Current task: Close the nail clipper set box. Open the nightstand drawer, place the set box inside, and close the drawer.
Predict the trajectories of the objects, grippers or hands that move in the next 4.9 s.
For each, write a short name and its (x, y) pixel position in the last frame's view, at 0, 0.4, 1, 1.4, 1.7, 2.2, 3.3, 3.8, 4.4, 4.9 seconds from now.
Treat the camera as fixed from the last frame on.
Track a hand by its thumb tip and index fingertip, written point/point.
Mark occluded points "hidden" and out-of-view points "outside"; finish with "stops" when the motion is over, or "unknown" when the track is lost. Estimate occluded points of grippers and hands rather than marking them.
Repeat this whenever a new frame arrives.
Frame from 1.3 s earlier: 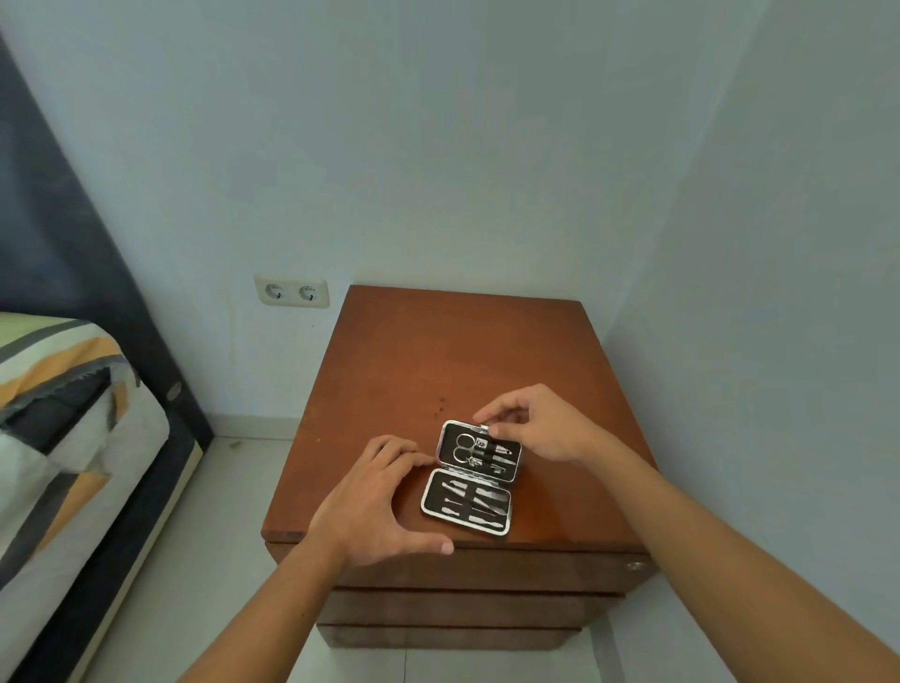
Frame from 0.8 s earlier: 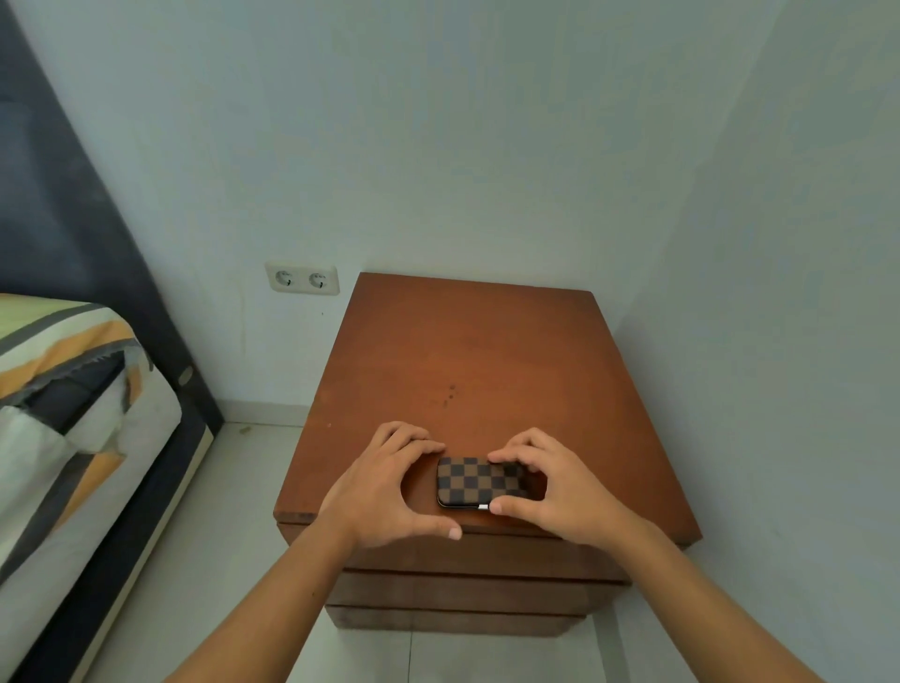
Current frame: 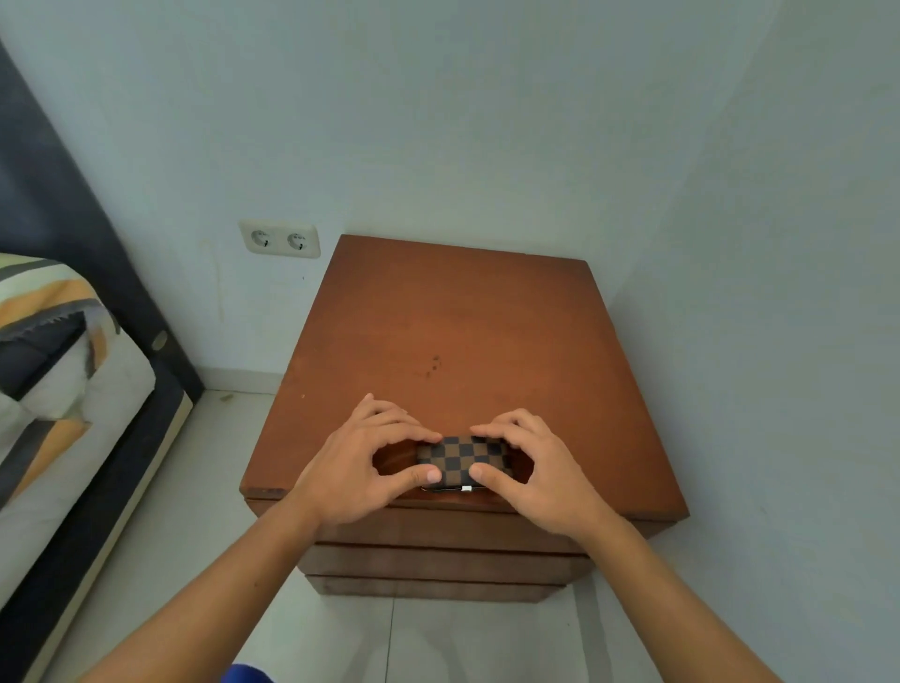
checkered nail clipper set box: (463, 462) (462, 463) (463, 463) (464, 464) (464, 464) (464, 464) (464, 464) (464, 464) (466, 474) (458, 589)
wooden top nightstand drawer: (453, 530) (453, 530) (453, 530) (453, 530) (453, 530) (469, 554) outside outside stops
left hand: (438, 466)/(437, 435) (436, 463)/(436, 436) (436, 461)/(435, 435) (427, 488)/(418, 433) (317, 508)/(262, 436) (299, 532)/(275, 507) outside outside/(236, 587) (402, 428)/(369, 376) (410, 431)/(383, 379)
right hand: (473, 466)/(472, 430) (468, 471)/(474, 438) (470, 471)/(474, 435) (505, 485)/(514, 434) (593, 534)/(670, 469) (606, 546)/(660, 511) outside outside/(692, 617) (478, 490)/(480, 419) (481, 613)/(469, 525)

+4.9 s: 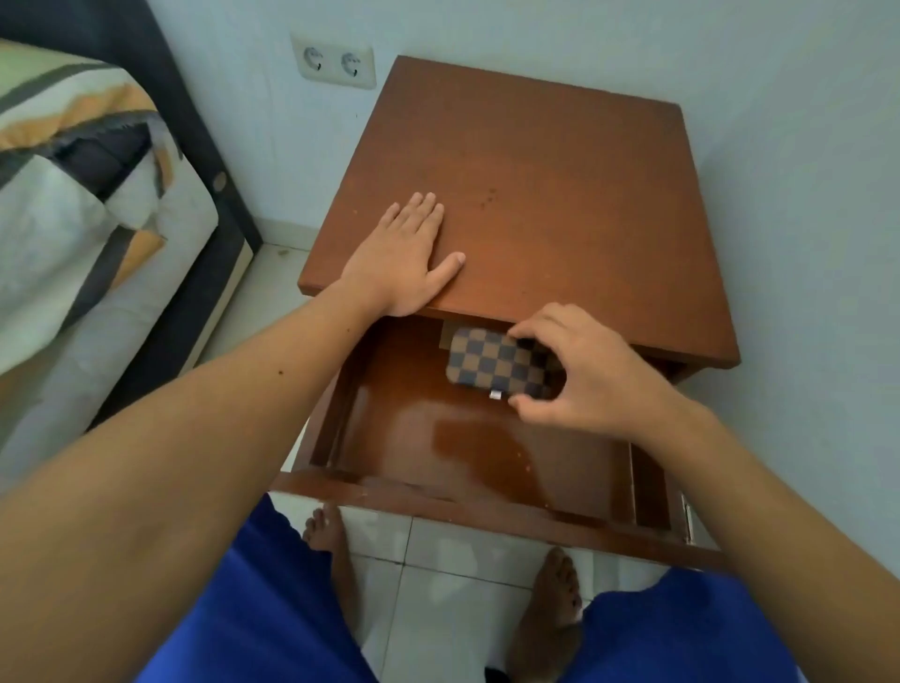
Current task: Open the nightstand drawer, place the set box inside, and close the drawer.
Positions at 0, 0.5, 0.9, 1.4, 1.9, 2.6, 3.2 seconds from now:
checkered nail clipper set box: (499, 363) (463, 427) (467, 423) (467, 423) hidden hidden hidden
wooden top nightstand drawer: (492, 518) (492, 518) (492, 518) (483, 475) (491, 388) (496, 355) (496, 355)
right hand: (515, 403)/(512, 336) (477, 454)/(475, 399) (472, 458)/(479, 382) (487, 496)/(518, 345) (498, 388)/(555, 261) (516, 309)/(558, 261) (537, 257)/(569, 224)

